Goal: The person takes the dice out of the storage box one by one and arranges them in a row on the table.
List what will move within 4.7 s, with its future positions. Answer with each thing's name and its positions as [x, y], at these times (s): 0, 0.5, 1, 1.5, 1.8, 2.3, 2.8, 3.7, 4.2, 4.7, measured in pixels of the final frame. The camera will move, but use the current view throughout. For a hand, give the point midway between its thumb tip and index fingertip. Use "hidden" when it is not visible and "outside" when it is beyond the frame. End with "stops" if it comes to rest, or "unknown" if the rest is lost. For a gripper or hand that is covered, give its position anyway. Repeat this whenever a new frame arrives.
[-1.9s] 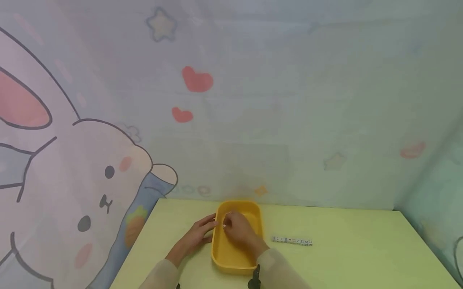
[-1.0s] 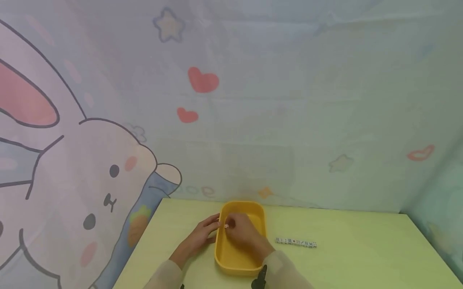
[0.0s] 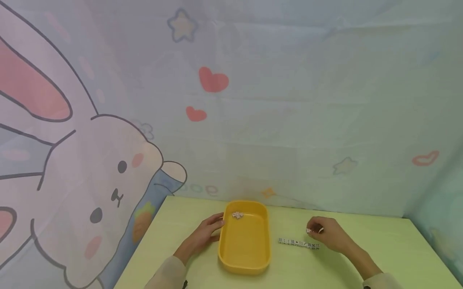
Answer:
small white die: [309, 230] [323, 245] [321, 246] [321, 244] [321, 245] [321, 248] stops
small white die: [238, 217] [238, 217] [238, 217] [238, 217] [238, 217] [238, 217] hidden hidden hidden [234, 229]
right hand: [300, 226] [315, 240] [311, 243] [310, 239] [307, 235] [268, 215] [238, 209] [233, 214] [233, 217] [233, 224]

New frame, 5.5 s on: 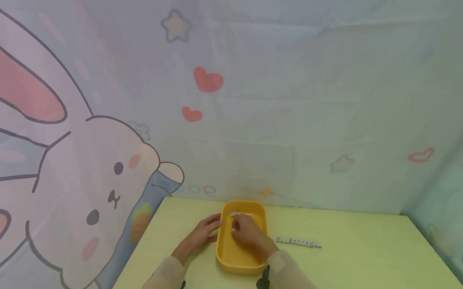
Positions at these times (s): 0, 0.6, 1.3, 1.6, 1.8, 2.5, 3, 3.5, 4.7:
small white die: [234, 230] [236, 233] [302, 231] [324, 238] [325, 242] [322, 244] [322, 244] hidden [323, 248]
right hand: [232, 225] [234, 228] [294, 227] [315, 233] [317, 237] [312, 240] [311, 239] [279, 219] [235, 210]

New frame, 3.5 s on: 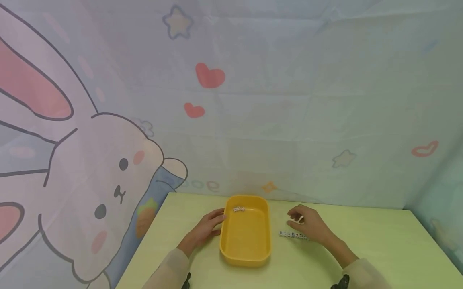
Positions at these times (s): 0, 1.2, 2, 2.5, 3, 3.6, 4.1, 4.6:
small white die: [243, 210] [243, 210] [242, 211] [241, 217] [254, 220] [315, 233] [334, 245] [331, 247]
right hand: [282, 214] [239, 205] [240, 211] [240, 214] [251, 215] [306, 228] [324, 240] [322, 242]

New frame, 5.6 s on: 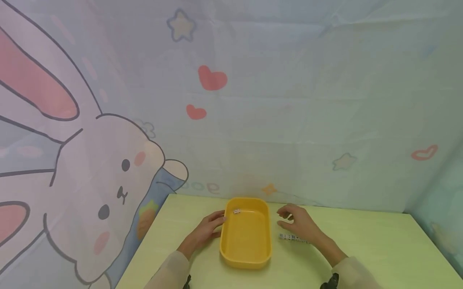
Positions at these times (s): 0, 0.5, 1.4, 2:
right hand: [273, 214] [250, 206] [236, 206] [237, 211]

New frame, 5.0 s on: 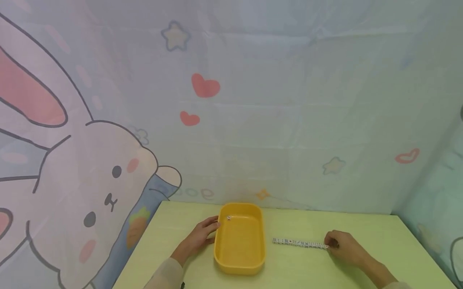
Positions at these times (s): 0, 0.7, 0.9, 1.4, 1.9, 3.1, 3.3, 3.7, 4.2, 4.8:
small white die: [229, 218] [229, 218] [229, 218] [229, 218] [229, 218] [228, 222] [228, 224] [228, 226] [246, 220] [300, 223]
right hand: [319, 242] [283, 221] [270, 215] [243, 211] [230, 211] [227, 218] [228, 221] [226, 223] [244, 216] [293, 220]

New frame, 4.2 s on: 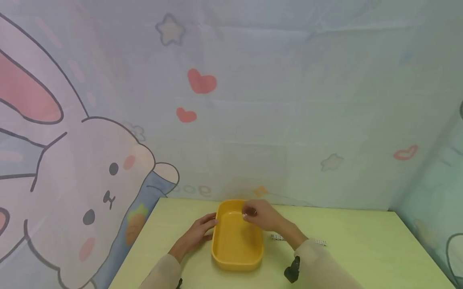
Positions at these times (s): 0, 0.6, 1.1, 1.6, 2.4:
small white die: [245, 215] [297, 217] [329, 235] [328, 242] [327, 243]
right hand: [242, 212] [291, 215] [320, 231] [320, 237] [318, 238]

